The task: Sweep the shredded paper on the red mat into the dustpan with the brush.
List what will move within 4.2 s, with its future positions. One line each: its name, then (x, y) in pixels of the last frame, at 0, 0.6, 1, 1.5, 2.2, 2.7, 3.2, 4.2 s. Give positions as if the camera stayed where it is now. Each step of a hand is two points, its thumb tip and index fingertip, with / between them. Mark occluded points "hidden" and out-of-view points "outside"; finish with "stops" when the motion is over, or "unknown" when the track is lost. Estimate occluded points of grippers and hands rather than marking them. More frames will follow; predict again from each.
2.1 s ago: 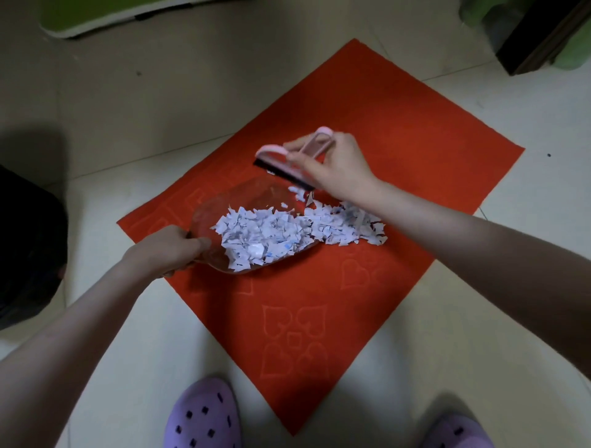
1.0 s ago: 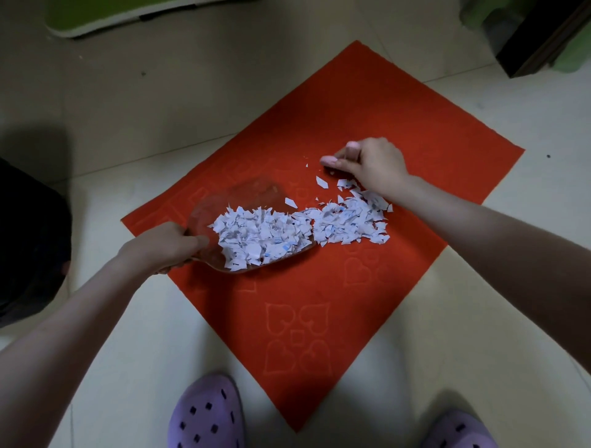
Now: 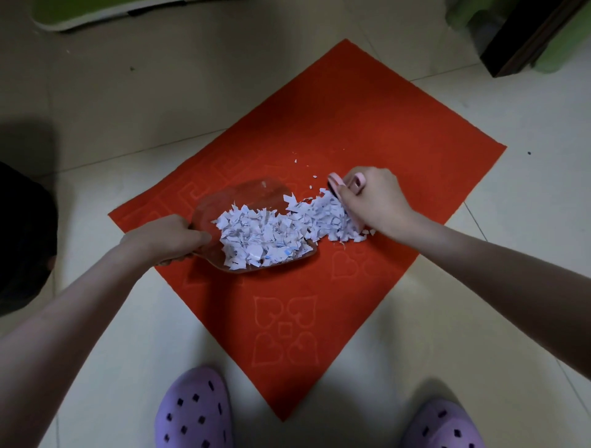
translucent pink dustpan: (252, 226) (254, 224) (255, 224) (252, 222) (248, 222) (252, 227) (244, 234) (249, 238)
pink hand brush: (345, 194) (310, 175) (283, 208) (332, 157) (352, 168) (372, 181) (348, 222) (305, 219)
pile of shredded white paper: (284, 229) (270, 227) (258, 235) (260, 228) (254, 228) (260, 233) (248, 242) (255, 246)
left hand: (207, 238)/(191, 255) (212, 240)/(198, 257) (217, 244)/(201, 258) (214, 239)/(197, 254) (207, 240)/(192, 254) (213, 244)/(199, 259) (199, 248)/(180, 262) (207, 253)/(189, 265)
right hand: (339, 181)/(347, 192) (309, 164)/(306, 161) (277, 202)/(274, 197) (330, 156)/(329, 147) (344, 161)/(347, 160) (364, 170)/(375, 182) (343, 212)/(343, 206) (309, 198)/(298, 192)

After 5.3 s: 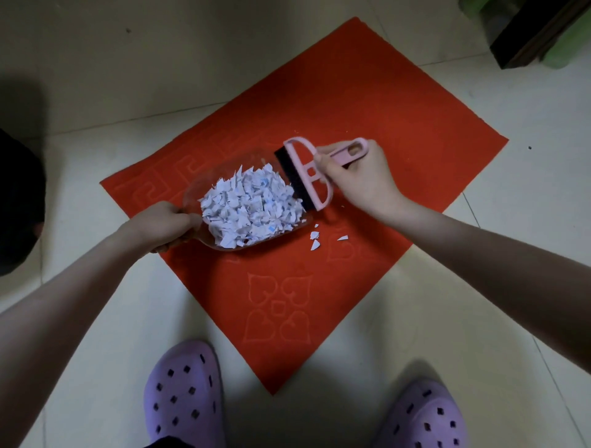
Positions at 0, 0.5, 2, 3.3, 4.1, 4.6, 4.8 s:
translucent pink dustpan: (246, 200) (242, 170) (233, 158) (236, 174) (240, 204) (236, 208) (232, 207)
pink hand brush: (309, 173) (350, 172) (331, 232) (354, 218) (363, 163) (351, 157) (349, 152)
pile of shredded white paper: (250, 206) (252, 174) (241, 162) (245, 178) (245, 210) (241, 215) (236, 214)
left hand: (204, 229)/(190, 239) (195, 219)/(191, 233) (195, 209)/(193, 221) (194, 215)/(190, 228) (193, 232)/(182, 246) (189, 232)/(174, 246) (187, 232)/(170, 246)
right hand: (319, 155)/(313, 154) (356, 153)/(352, 156) (324, 219)/(322, 219) (346, 208)/(341, 206) (365, 152)/(360, 149) (343, 144)/(354, 170) (344, 128)/(345, 139)

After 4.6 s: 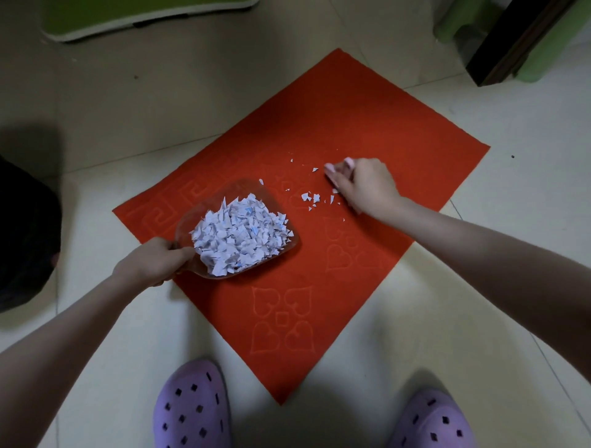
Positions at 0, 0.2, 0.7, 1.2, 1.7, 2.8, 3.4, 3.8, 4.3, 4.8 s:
translucent pink dustpan: (236, 230) (232, 229) (235, 228) (223, 226) (225, 223) (210, 231) (207, 233) (208, 209) (214, 197) (238, 219)
pink hand brush: (340, 176) (336, 173) (323, 191) (312, 153) (291, 132) (300, 168) (282, 180) (296, 167) (300, 176) (310, 168)
pile of shredded white paper: (241, 236) (237, 235) (238, 234) (227, 231) (230, 227) (215, 235) (212, 237) (215, 213) (221, 201) (244, 223)
left hand: (193, 255)/(179, 269) (192, 254)/(175, 268) (193, 254)/(179, 267) (183, 255)/(170, 266) (186, 254)/(175, 266) (166, 259)/(163, 274) (165, 261)/(155, 277) (174, 249)/(169, 260) (180, 237)/(173, 249) (195, 247)/(184, 263)
right hand: (331, 166)/(344, 188) (330, 152)/(333, 161) (322, 167)/(318, 169) (301, 146)/(323, 156) (284, 131)/(289, 129) (302, 166)/(292, 168) (287, 178)/(277, 182) (296, 143)/(292, 145) (304, 153)/(299, 159) (321, 144)/(316, 152)

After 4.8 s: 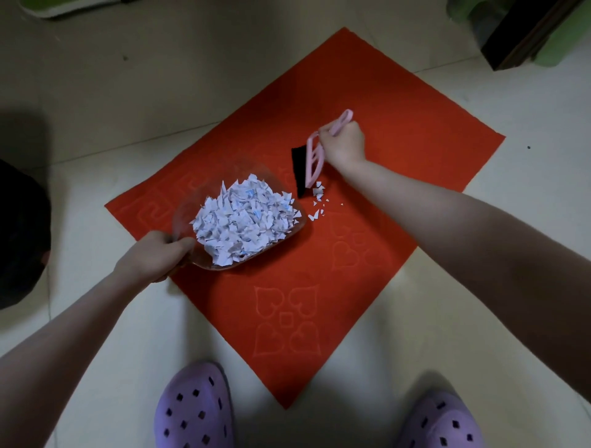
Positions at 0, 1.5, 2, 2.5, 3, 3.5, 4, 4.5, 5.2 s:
pink hand brush: (314, 160) (328, 131) (333, 119) (362, 128) (387, 123) (392, 144) (348, 149) (344, 119) (337, 144)
left hand: (193, 246)/(181, 263) (196, 253)/(184, 267) (194, 252)/(185, 266) (197, 247)/(190, 264) stops
right hand: (327, 133)/(320, 142) (327, 131)/(322, 130) (330, 116)/(328, 115) (360, 119)/(358, 120) (381, 110)/(386, 117) (386, 131)/(380, 130) (339, 145)/(335, 145) (340, 118)/(341, 117) (332, 146)/(329, 144)

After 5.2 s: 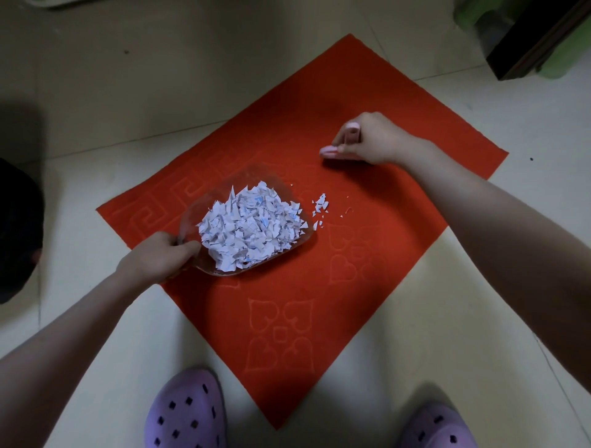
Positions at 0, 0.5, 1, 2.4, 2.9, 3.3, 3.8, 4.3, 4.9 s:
translucent pink dustpan: (246, 221) (236, 220) (243, 221) (254, 217) (255, 220) (258, 223) (251, 226) (237, 234) (233, 240)
pink hand brush: (343, 150) (351, 129) (372, 147) (375, 125) (394, 155) (374, 179) (369, 200) (362, 202) (357, 200)
pile of shredded white paper: (250, 226) (242, 226) (248, 227) (259, 223) (259, 226) (262, 229) (257, 232) (243, 240) (239, 245)
left hand: (197, 249)/(189, 266) (188, 252)/(179, 268) (191, 250)/(184, 267) (204, 244)/(195, 260) (205, 246)/(196, 263) (210, 248)/(201, 267) (203, 252)/(194, 269) (192, 266)/(177, 279) (180, 268)/(169, 286)
right hand: (337, 152)/(334, 149) (345, 129)/(346, 128) (363, 136)/(356, 136) (364, 119)/(376, 128) (386, 137)/(381, 137) (373, 160)/(369, 161) (360, 200)/(365, 207) (359, 186)/(356, 187) (349, 186)/(344, 185)

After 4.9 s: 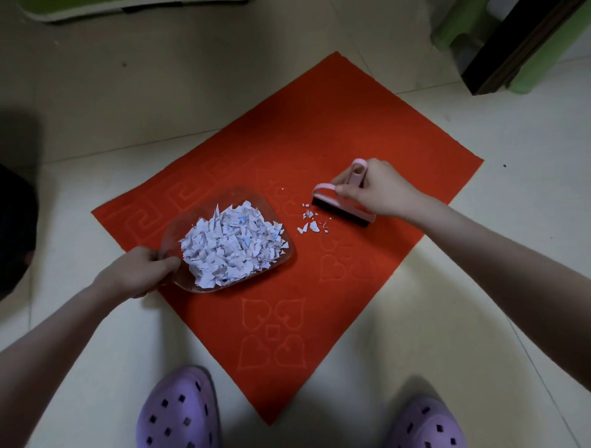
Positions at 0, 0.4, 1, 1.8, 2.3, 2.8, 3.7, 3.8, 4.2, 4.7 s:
translucent pink dustpan: (227, 240) (232, 241) (238, 237) (239, 237) (240, 237) (231, 238) (234, 247) (232, 248) (234, 248) (242, 245)
pink hand brush: (344, 200) (353, 171) (344, 193) (376, 177) (335, 177) (300, 158) (304, 208) (313, 221) (314, 169) (367, 162)
pile of shredded white paper: (233, 245) (238, 245) (244, 242) (243, 243) (245, 242) (237, 243) (239, 252) (238, 253) (240, 252) (247, 250)
left hand: (175, 267)/(164, 284) (183, 263)/(170, 281) (190, 259)/(176, 277) (191, 260)/(178, 278) (194, 260)/(179, 279) (181, 261)/(169, 279) (181, 266)/(167, 285) (179, 266)/(165, 287) (180, 266)/(167, 286) (190, 262)/(175, 280)
right hand: (336, 187)/(332, 187) (344, 170)/(348, 174) (339, 185)/(335, 184) (367, 162)/(361, 161) (331, 167)/(325, 166) (297, 156)/(290, 156) (313, 210)/(301, 208) (325, 218)/(311, 217) (320, 169)/(308, 164) (366, 157)/(358, 155)

